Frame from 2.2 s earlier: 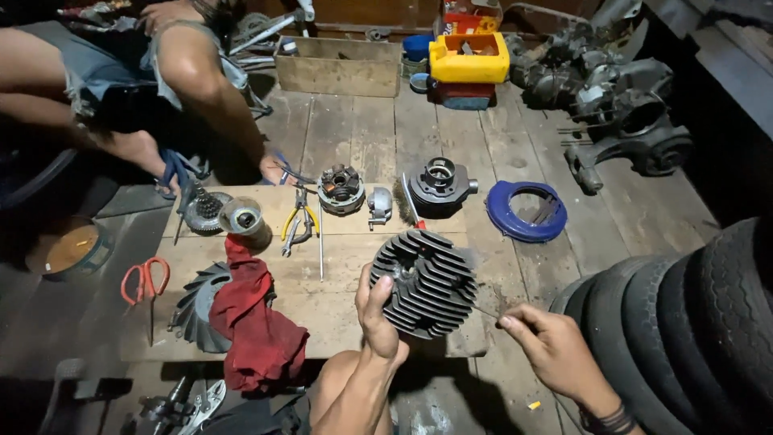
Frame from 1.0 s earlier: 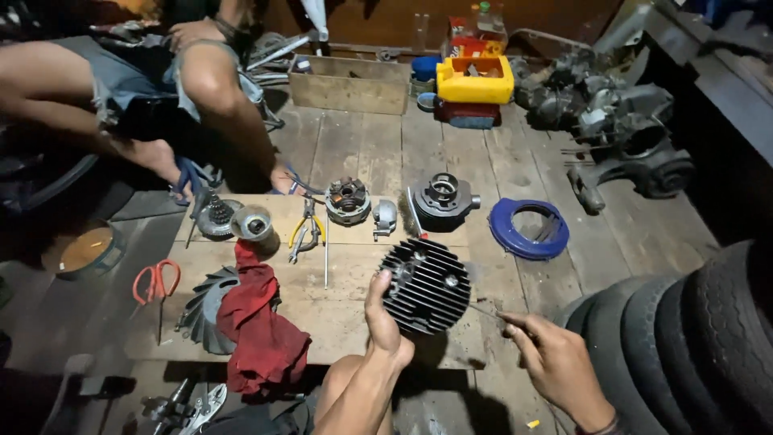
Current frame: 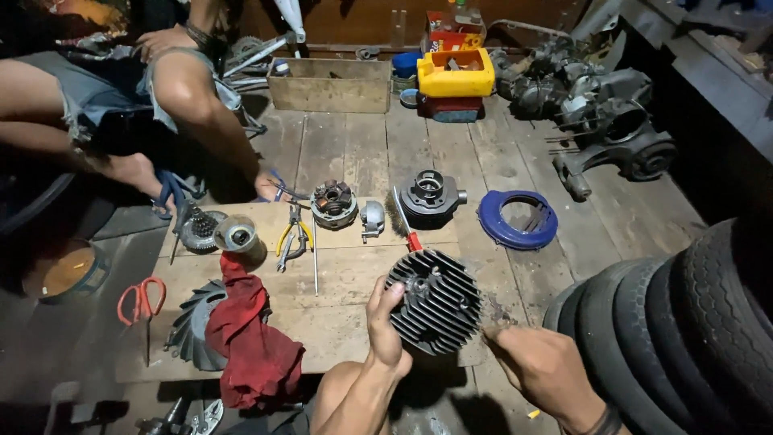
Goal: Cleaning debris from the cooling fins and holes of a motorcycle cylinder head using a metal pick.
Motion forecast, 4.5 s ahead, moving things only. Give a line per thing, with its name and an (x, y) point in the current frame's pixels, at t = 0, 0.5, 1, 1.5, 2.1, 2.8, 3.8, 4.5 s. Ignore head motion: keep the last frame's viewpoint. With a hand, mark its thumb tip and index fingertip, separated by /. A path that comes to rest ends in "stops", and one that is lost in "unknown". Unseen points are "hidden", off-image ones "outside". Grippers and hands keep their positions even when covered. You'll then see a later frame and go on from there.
black finned cylinder head: (434, 302) (437, 306) (429, 299) (422, 295) (435, 304) (436, 304) (422, 295) (412, 289)
thin metal pick: (483, 332) (486, 336) (522, 295) (504, 326) (485, 333) (490, 341) (493, 323) (494, 314)
left hand: (401, 286)/(405, 273) (406, 293)/(410, 279) (398, 285)/(399, 274) (386, 282)/(393, 277) (398, 290)/(406, 276) (402, 296)/(406, 276) (387, 287)/(391, 271) (375, 281)/(377, 268)
right hand: (488, 341)/(511, 358) (489, 349)/(491, 341) (543, 327)/(545, 318) (535, 346)/(530, 335) (494, 347)/(487, 335) (509, 353)/(503, 346) (512, 336)/(504, 326) (513, 331)/(509, 320)

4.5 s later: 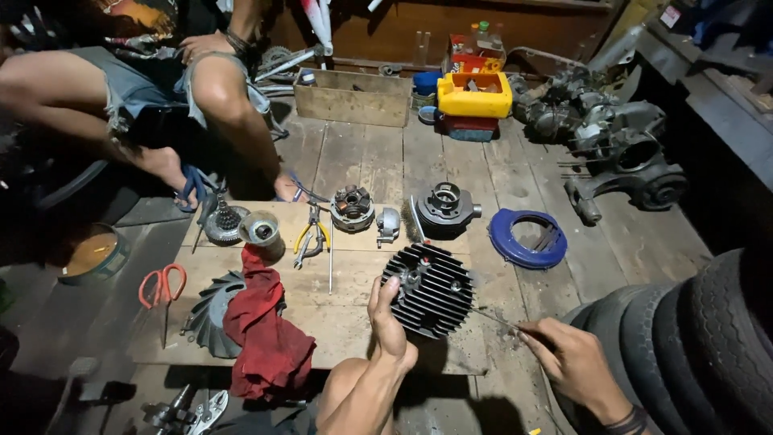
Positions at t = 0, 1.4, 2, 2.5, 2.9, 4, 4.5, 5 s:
black finned cylinder head: (428, 291) (443, 299) (432, 296) (435, 296) (436, 298) (450, 306) (439, 300) (437, 301)
left hand: (394, 280)/(395, 270) (409, 286)/(394, 278) (392, 283)/(382, 277) (398, 281)/(404, 271) (402, 284)/(407, 269) (417, 289)/(401, 281) (406, 284)/(411, 276) (407, 289)/(410, 273)
right hand: (523, 340)/(520, 329) (512, 340)/(505, 330) (525, 339)/(514, 336) (523, 342)/(514, 339) (521, 343)/(511, 341) (510, 341)/(500, 338) stops

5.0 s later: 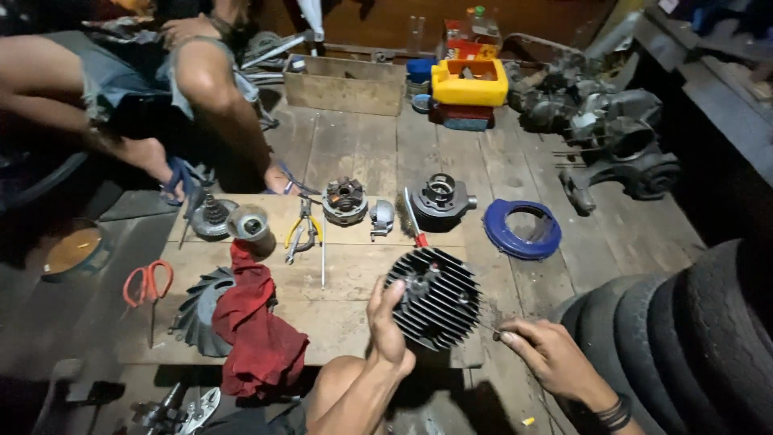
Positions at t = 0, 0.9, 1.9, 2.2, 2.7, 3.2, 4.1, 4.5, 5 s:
black finned cylinder head: (432, 297) (436, 297) (413, 289) (411, 290) (409, 289) (412, 291) (430, 298) (446, 308) (445, 308)
thin metal pick: (489, 329) (489, 327) (478, 318) (480, 320) (481, 320) (483, 322) (569, 295) (516, 326) (496, 331)
left hand: (402, 286)/(404, 268) (408, 290)/(407, 271) (379, 282)/(360, 266) (375, 280)/(367, 260) (374, 278)/(379, 278) (375, 281)/(378, 270) (417, 297)/(408, 272) (433, 297)/(428, 285) (436, 297)/(430, 283)
right hand: (505, 337)/(496, 333) (499, 334)/(494, 334) (495, 326)/(488, 327) (502, 333)/(491, 329) (503, 333)/(498, 331) (506, 336)/(496, 329) (597, 327)/(589, 315) (546, 333)/(540, 329) (515, 335)/(515, 335)

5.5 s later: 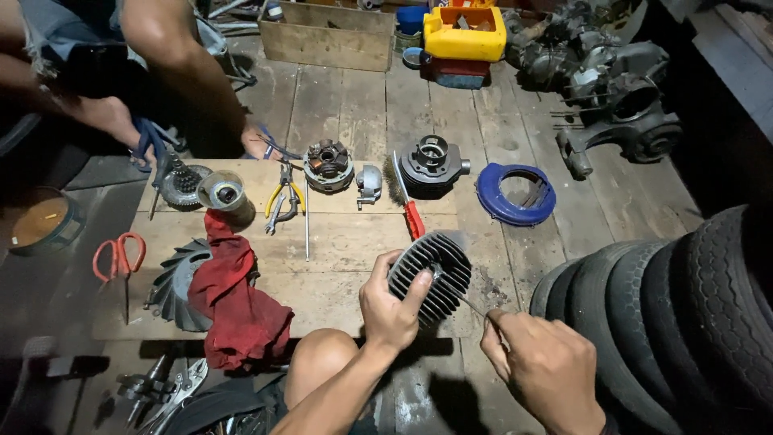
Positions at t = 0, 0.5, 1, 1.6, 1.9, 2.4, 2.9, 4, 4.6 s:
black finned cylinder head: (430, 279) (432, 280) (430, 278) (427, 278) (383, 254) (383, 258) (398, 262) (397, 263) (389, 261)
thin metal pick: (478, 312) (487, 309) (478, 316) (520, 301) (509, 262) (468, 267) (482, 257) (479, 264) (471, 267)
left hand: (425, 275)/(412, 257) (427, 277)/(414, 258) (421, 274)/(410, 257) (386, 261)/(398, 255) (336, 237)/(354, 228) (336, 238)/(352, 238) (350, 238)/(368, 243) (351, 237)/(370, 241) (343, 240)/(359, 239)
right hand: (493, 317)/(496, 324) (506, 318)/(505, 317) (497, 325)/(498, 323) (527, 314)/(525, 324) (525, 265)/(533, 270) (473, 274)/(480, 274) (501, 256)/(502, 259) (496, 259)/(495, 269) (480, 270)/(485, 280)

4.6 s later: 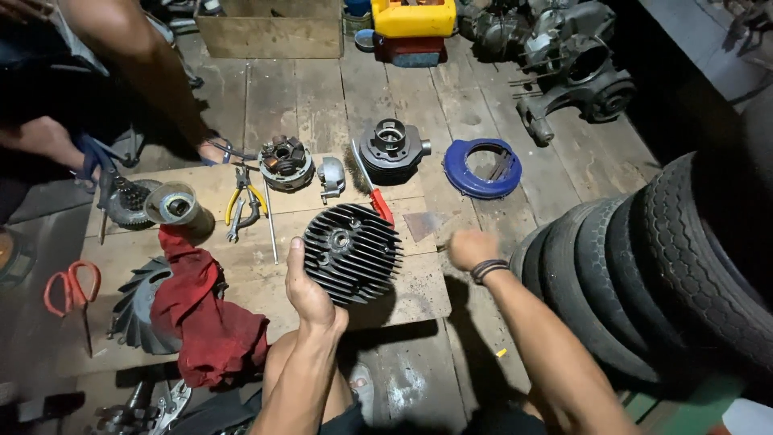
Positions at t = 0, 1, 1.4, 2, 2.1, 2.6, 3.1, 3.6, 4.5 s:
black finned cylinder head: (351, 254) (351, 254) (358, 254) (354, 257) (354, 257) (362, 257) (370, 260) (385, 267) (358, 259)
thin metal pick: (443, 247) (446, 247) (448, 245) (433, 251) (433, 250) (512, 186) (498, 204) (433, 258) (479, 247)
left hand: (300, 238)/(318, 235) (303, 232)/(321, 230) (308, 235)/(328, 232) (304, 238)/(324, 233) (305, 236)/(325, 234) (310, 239)/(331, 236) (319, 238)/(335, 247) (347, 249)/(352, 253) (311, 240)/(331, 238)
right hand: (453, 248)/(459, 257) (456, 241)/(465, 250) (460, 237)/(469, 252) (444, 252)/(454, 257) (444, 248)/(450, 258) (516, 200)/(513, 194) (515, 211)/(506, 201) (455, 256)/(459, 255) (500, 244)/(498, 239)

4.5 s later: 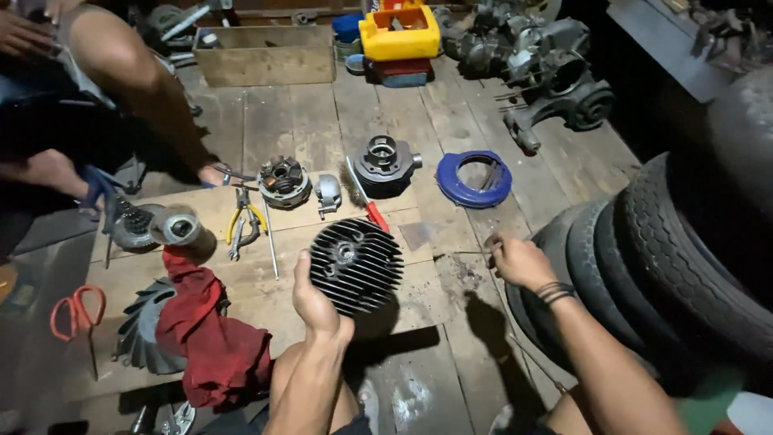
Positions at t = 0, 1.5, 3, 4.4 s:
black finned cylinder head: (355, 266) (340, 314) (250, 370) (281, 360)
thin metal pick: (473, 253) (448, 198) (309, 302) (274, 337)
left hand: (310, 249)/(329, 247) (266, 311)/(302, 287) (180, 360)/(186, 373) (231, 332)/(245, 348)
right hand: (494, 249)/(491, 245) (487, 198)/(470, 193) (371, 289)/(357, 282) (279, 337)/(279, 336)

